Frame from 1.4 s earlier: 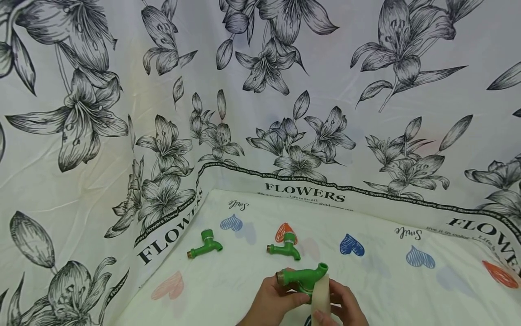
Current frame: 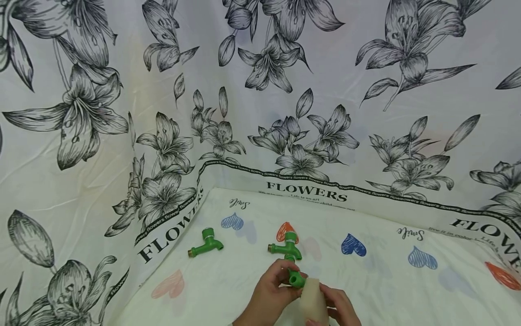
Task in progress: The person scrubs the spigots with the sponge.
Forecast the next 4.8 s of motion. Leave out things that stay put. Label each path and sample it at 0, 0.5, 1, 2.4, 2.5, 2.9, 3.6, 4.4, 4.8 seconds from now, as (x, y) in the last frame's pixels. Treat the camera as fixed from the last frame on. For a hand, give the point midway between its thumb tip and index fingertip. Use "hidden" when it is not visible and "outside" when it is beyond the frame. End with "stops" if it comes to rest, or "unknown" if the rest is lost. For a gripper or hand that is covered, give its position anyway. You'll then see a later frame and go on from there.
beige sponge: (313, 302) (317, 297) (319, 295) (318, 294) (321, 293) (324, 291) (309, 298) (322, 292) (311, 297)
left hand: (297, 281) (295, 275) (296, 277) (294, 275) (295, 276) (296, 278) (288, 271) (293, 277) (289, 269)
right hand: (305, 301) (311, 296) (315, 298) (312, 294) (314, 291) (318, 287) (303, 298) (316, 288) (304, 296)

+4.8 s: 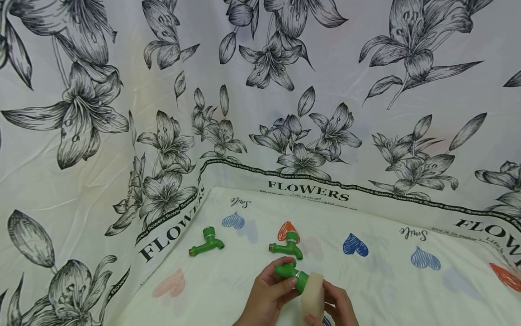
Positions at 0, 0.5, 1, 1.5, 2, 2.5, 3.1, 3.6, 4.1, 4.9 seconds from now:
beige sponge: (313, 298) (312, 302) (320, 303) (321, 302) (326, 303) (331, 306) (332, 307) (334, 302) (326, 297) (339, 291)
green spigot: (291, 273) (258, 247) (235, 246) (235, 250) stops
green spigot: (289, 248) (289, 248) (289, 248) (289, 248) (289, 248) (289, 248) (296, 246) (308, 246) (316, 275) (316, 289)
left hand: (290, 270) (253, 247) (228, 251) (230, 251) (264, 229) (293, 227) (294, 236) (303, 236) (314, 263) (312, 272)
right hand: (306, 296) (306, 303) (315, 304) (316, 303) (320, 304) (326, 307) (327, 308) (328, 300) (321, 298) (333, 285)

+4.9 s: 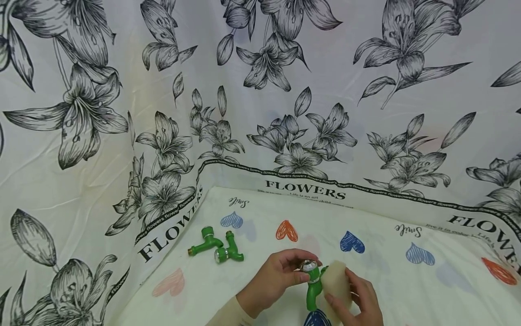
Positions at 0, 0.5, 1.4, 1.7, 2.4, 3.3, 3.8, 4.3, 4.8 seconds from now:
beige sponge: (336, 287) (328, 289) (318, 295) (326, 292) (333, 288) (313, 297) (328, 290) (327, 290) (335, 286)
green spigot: (314, 283) (311, 280) (309, 274) (310, 282) (312, 283) (308, 269) (311, 267) (311, 274) (314, 279)
left hand: (310, 268) (306, 265) (305, 264) (306, 268) (307, 268) (301, 259) (294, 260) (299, 266) (301, 270)
right hand: (331, 281) (322, 284) (312, 293) (320, 288) (328, 283) (306, 297) (323, 290) (322, 290) (332, 283)

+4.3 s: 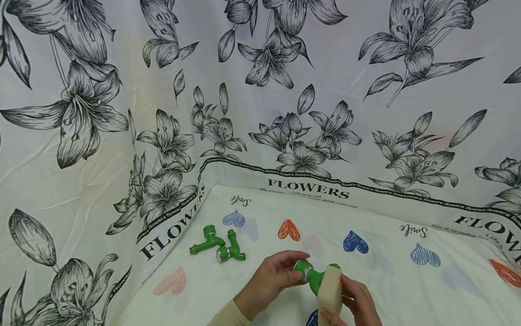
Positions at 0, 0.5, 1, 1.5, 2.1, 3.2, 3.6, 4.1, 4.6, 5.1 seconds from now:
beige sponge: (330, 292) (338, 287) (341, 286) (328, 295) (332, 294) (335, 289) (332, 290) (332, 288) (327, 286) (339, 282)
left hand: (301, 267) (303, 271) (303, 271) (303, 269) (303, 268) (302, 270) (306, 284) (311, 289) (314, 296) (316, 299)
right hand: (325, 292) (334, 284) (337, 282) (322, 293) (327, 294) (327, 286) (325, 287) (326, 285) (323, 287) (336, 274)

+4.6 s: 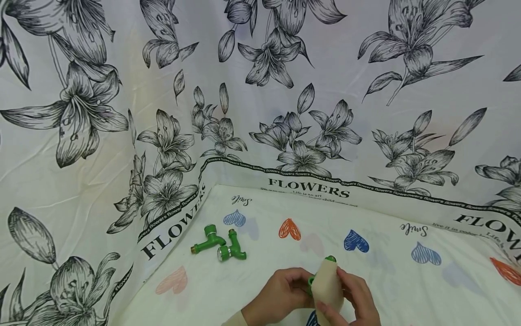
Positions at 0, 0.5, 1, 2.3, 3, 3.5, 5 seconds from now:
beige sponge: (327, 285) (339, 281) (339, 280) (334, 284) (327, 288) (328, 288) (322, 293)
green spigot: (313, 282) (319, 283) (320, 284) (317, 282) (315, 276) (312, 267) (314, 266)
left hand: (314, 295) (316, 298) (317, 298) (314, 298) (313, 293) (309, 282) (308, 279)
right hand: (323, 286) (336, 273) (333, 274) (329, 279) (322, 284) (321, 285) (314, 291)

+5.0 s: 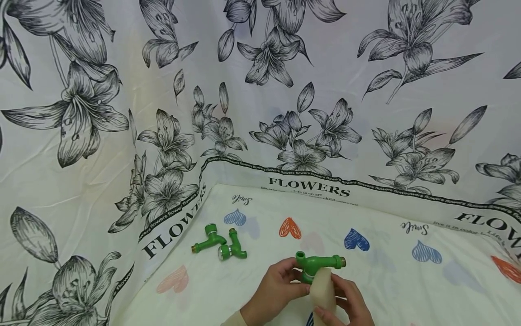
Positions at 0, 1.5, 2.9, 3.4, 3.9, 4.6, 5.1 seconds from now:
green spigot: (314, 264) (314, 268) (310, 272) (308, 259) (312, 266) (304, 263) (301, 264)
left hand: (309, 277) (308, 278) (309, 281) (306, 273) (307, 277) (300, 264) (294, 261)

